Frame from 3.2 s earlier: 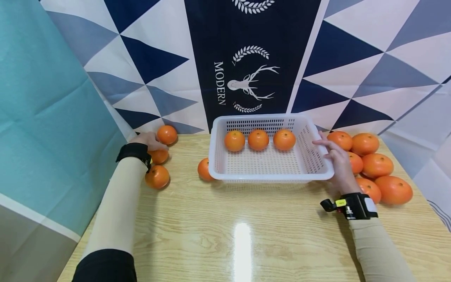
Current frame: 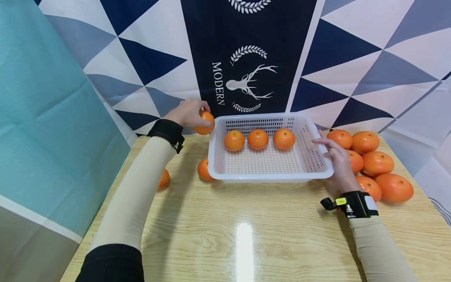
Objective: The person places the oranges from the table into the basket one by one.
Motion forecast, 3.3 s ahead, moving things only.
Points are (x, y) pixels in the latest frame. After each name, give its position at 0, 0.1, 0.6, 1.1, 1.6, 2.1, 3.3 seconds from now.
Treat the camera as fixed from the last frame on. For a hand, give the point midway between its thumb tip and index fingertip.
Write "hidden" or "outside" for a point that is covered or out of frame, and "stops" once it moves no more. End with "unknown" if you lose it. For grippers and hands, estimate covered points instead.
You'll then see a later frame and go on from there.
orange: (204, 123) (208, 124) (231, 132) (247, 137) (267, 142) (271, 148) (273, 153)
left hand: (217, 119) (221, 120) (245, 132) (261, 137) (282, 142) (285, 148) (288, 156)

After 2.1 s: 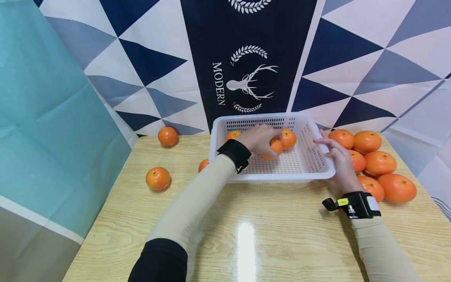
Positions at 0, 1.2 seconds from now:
left hand: (286, 148) (289, 157)

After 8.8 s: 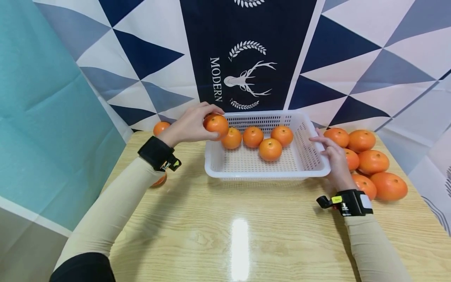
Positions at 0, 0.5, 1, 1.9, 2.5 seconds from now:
orange: (216, 126) (240, 122) (247, 128) (245, 142) (243, 151)
left hand: (229, 125) (252, 121) (259, 125) (258, 140) (256, 150)

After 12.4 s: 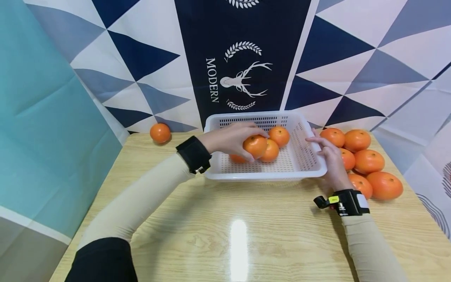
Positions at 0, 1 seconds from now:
orange: (255, 146) (294, 149)
left hand: (268, 150) (307, 150)

